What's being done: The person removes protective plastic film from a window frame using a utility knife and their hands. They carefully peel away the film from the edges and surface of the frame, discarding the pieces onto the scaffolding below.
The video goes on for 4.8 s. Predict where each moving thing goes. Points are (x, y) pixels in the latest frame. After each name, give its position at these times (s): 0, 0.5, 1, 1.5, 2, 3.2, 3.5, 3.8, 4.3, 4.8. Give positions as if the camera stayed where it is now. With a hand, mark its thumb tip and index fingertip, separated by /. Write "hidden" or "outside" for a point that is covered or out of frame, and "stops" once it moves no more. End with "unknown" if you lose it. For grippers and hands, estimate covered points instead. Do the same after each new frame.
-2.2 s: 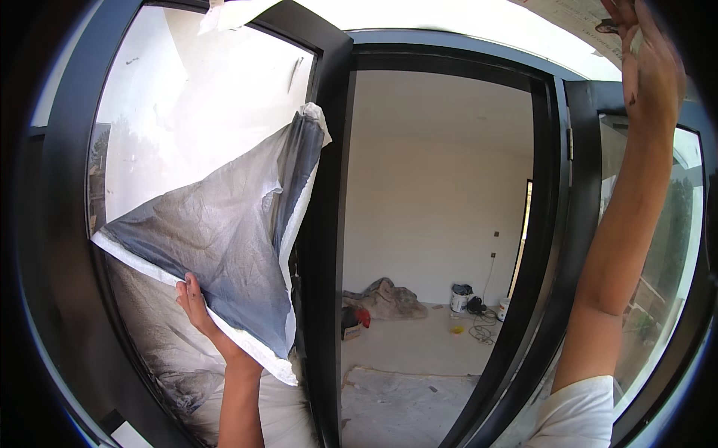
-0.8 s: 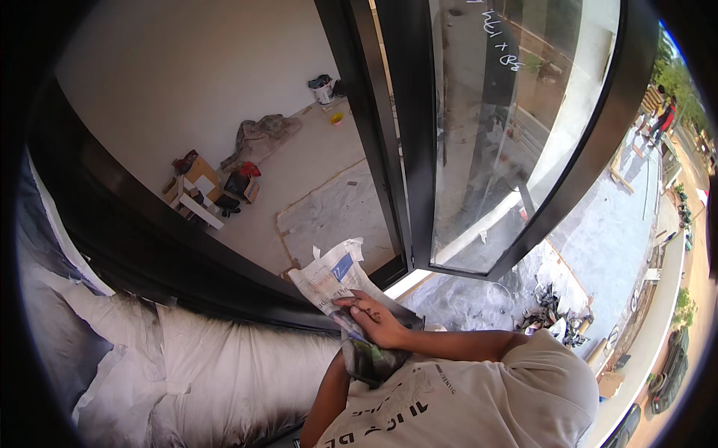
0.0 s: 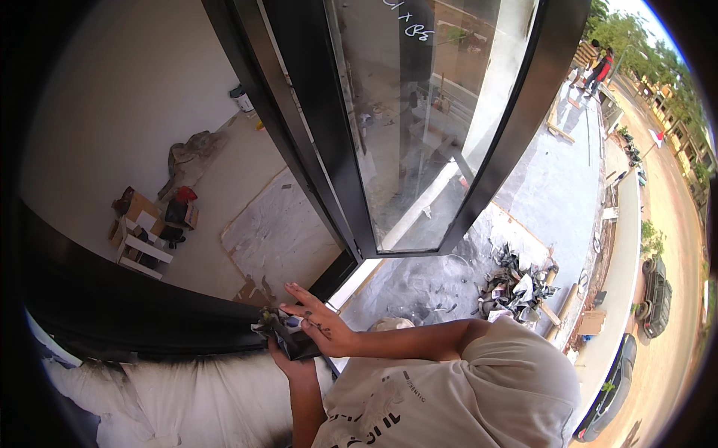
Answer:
newspaper sheet: (283, 332) (281, 332) (253, 326) (307, 322) hidden hidden hidden hidden hidden hidden
paint-stained protective plastic film: (146, 398) (146, 398) (146, 398) (146, 398) (146, 398) (126, 447) (113, 435) (116, 414) (119, 391) (103, 344)
small utility knife: (296, 312) (307, 283) (306, 308) (316, 297) hidden hidden hidden (118, 436) (124, 342) hidden
left hand: (271, 338)/(280, 318) (268, 346)/(277, 316) (235, 325)/(250, 313) (289, 315)/(305, 309) (275, 329)/(276, 326) outside outside outside (182, 422)/(152, 444) (158, 418)/(126, 400)
right hand: (300, 320)/(283, 307) (299, 281)/(292, 295) (290, 308)/(282, 306) (317, 299)/(315, 302) (459, 299)/(460, 295) unknown

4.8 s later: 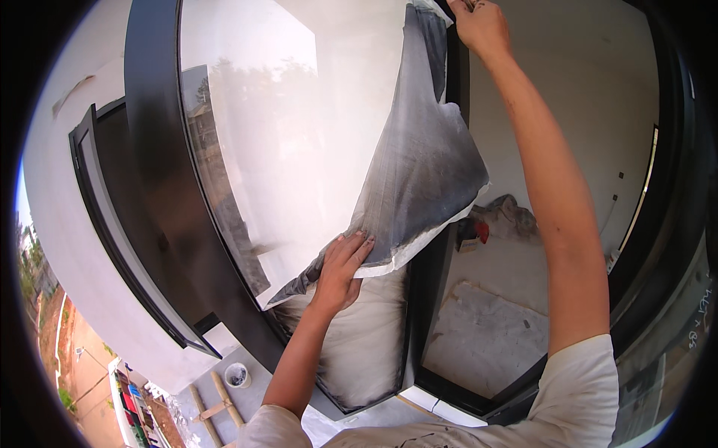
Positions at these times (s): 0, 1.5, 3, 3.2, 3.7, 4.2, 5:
paint-stained protective plastic film: (404, 213) (357, 271) (296, 277) (301, 275) (307, 272) (311, 271) (315, 269)
small utility knife: (468, 4) (363, 314) outside hidden hidden hidden hidden
left hand: (354, 273)/(371, 241) (340, 263)/(350, 249) (297, 265)/(302, 263) (300, 264)/(304, 261) (302, 261)/(307, 260) stops
right hand: (448, 2)/(459, 3) (357, 309)/(360, 304) outside outside outside outside outside

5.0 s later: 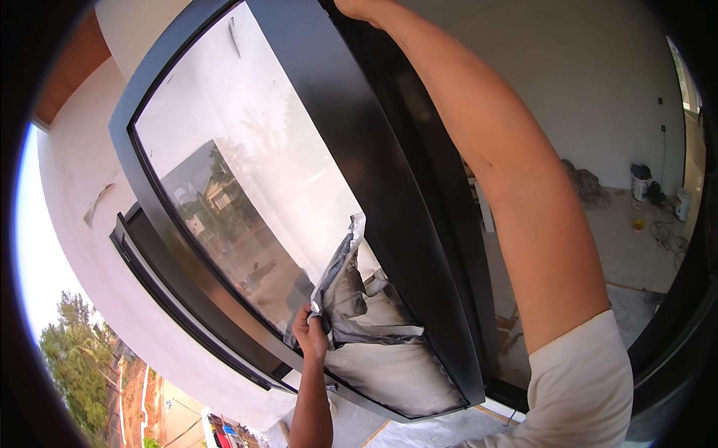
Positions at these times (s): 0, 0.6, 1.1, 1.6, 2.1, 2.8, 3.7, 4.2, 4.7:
paint-stained protective plastic film: (350, 310) (347, 310) (347, 309) (348, 308) (347, 308) (349, 308) (350, 309) (351, 317) (364, 314)
left hand: (314, 313)/(318, 311) (313, 315)/(318, 313) (313, 316)/(317, 314) (313, 316)/(317, 313) (314, 315)/(318, 311) (315, 315)/(319, 311) (315, 315)/(320, 311) (322, 312)/(327, 306) (329, 312)/(334, 306)
right hand: outside outside (343, 11)/(344, 9) (338, 12)/(345, 12) (337, 12)/(340, 12) (339, 14)/(340, 11) (340, 8)/(343, 8) (357, 1)/outside outside

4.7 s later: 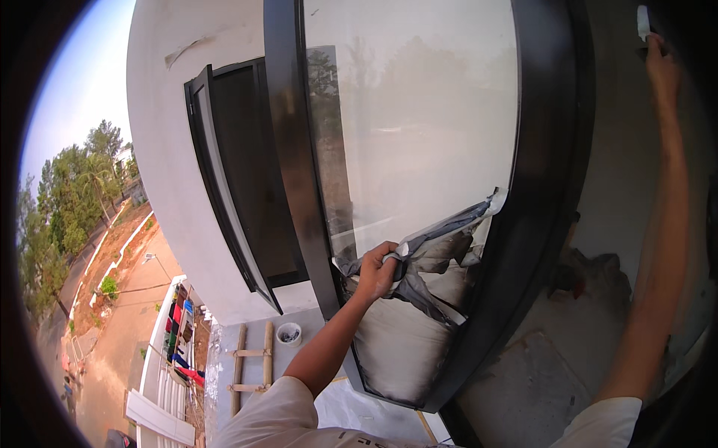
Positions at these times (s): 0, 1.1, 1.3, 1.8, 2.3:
paint-stained protective plastic film: (417, 280) (406, 308) (402, 304) (396, 314) (396, 347)
small utility knife: hidden hidden (425, 335) (498, 253) (463, 357)
left hand: (387, 261)/(394, 258) (410, 318)/(420, 306) (404, 312)/(414, 306) (388, 304)/(396, 308) (382, 337)/(388, 340)
right hand: (649, 54)/(648, 54) (422, 337)/(423, 321) (420, 332)/(419, 319) (478, 248)/(482, 253) (456, 346)/(458, 350)

